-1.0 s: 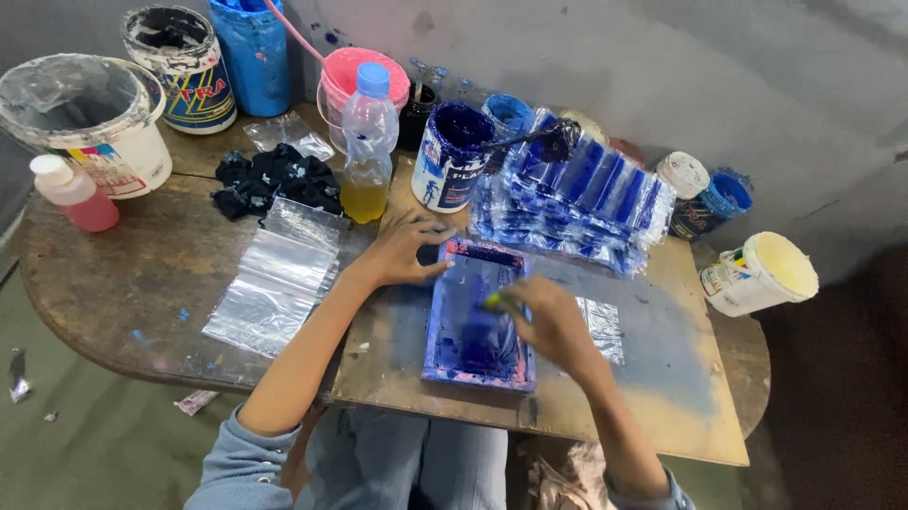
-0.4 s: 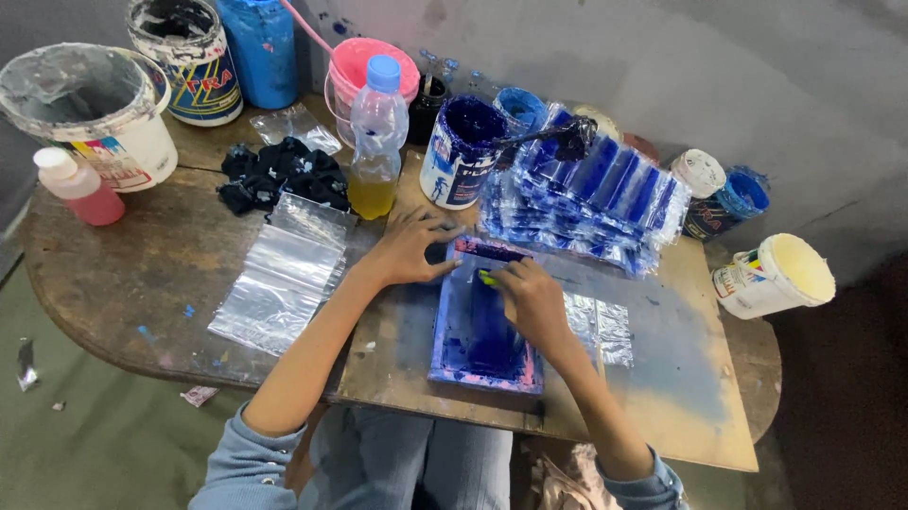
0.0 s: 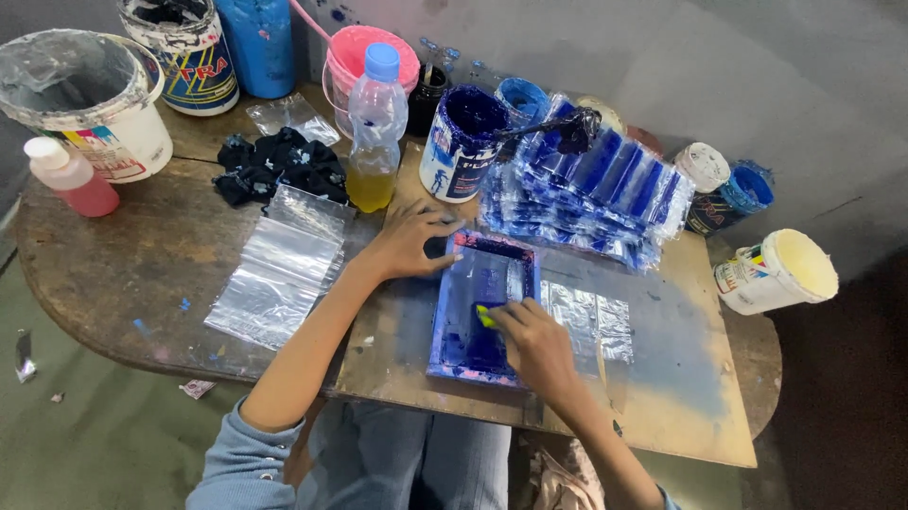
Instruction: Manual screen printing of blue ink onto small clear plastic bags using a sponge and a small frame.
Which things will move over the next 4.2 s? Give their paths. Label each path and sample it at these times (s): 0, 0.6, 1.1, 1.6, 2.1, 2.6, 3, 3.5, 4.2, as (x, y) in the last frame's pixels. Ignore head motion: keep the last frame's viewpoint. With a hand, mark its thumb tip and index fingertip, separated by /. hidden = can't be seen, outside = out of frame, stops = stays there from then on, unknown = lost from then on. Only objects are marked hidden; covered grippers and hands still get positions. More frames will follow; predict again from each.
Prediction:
yellow ink-stained sponge: (484, 316) (504, 286) (487, 258) (484, 307) (487, 367) (540, 259) stops
left hand: (459, 256)/(461, 228) (462, 258)/(462, 231) (464, 256)/(462, 228) (461, 256)/(462, 228) (460, 261)/(465, 224) (455, 224)/(453, 201) (470, 232)/(432, 258) (471, 246)/(443, 234) (473, 247)/(436, 271)
right hand: (500, 322)/(490, 319) (514, 290)/(510, 285) (499, 266)/(494, 261) (500, 316)/(492, 310) (510, 380)/(494, 361) (538, 255)/(542, 244) (538, 261)/(546, 250) (562, 257)/(550, 253) (544, 282)/(549, 251)

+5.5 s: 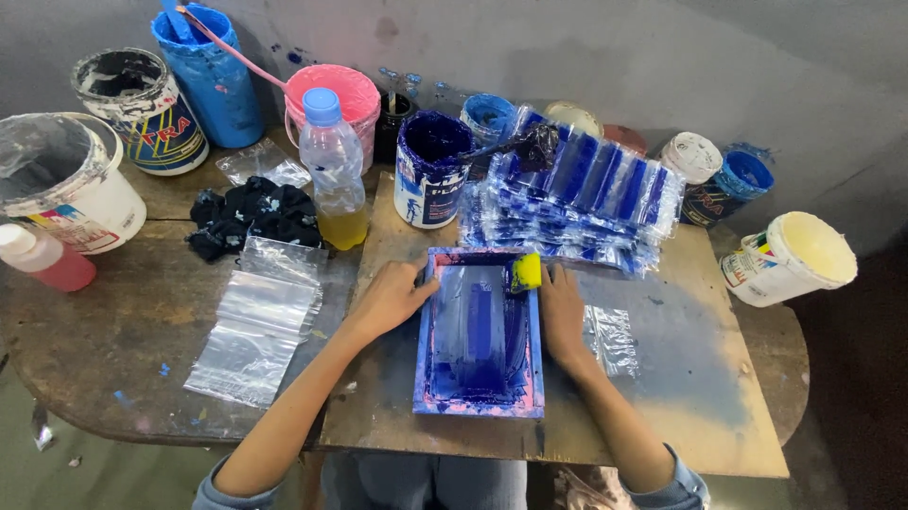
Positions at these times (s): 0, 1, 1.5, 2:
blue screen printing frame: (480, 331) (396, 305) (429, 318) (489, 330)
clear plastic bag with blue print: (594, 340) (547, 339) (543, 341) (570, 361)
left hand: (440, 273)/(425, 260) (368, 235)/(358, 251) (407, 256)/(393, 261) (447, 272)/(442, 241)
right hand: (538, 290)/(534, 267) (515, 313)/(506, 303) (519, 286)/(512, 270) (549, 270)/(543, 246)

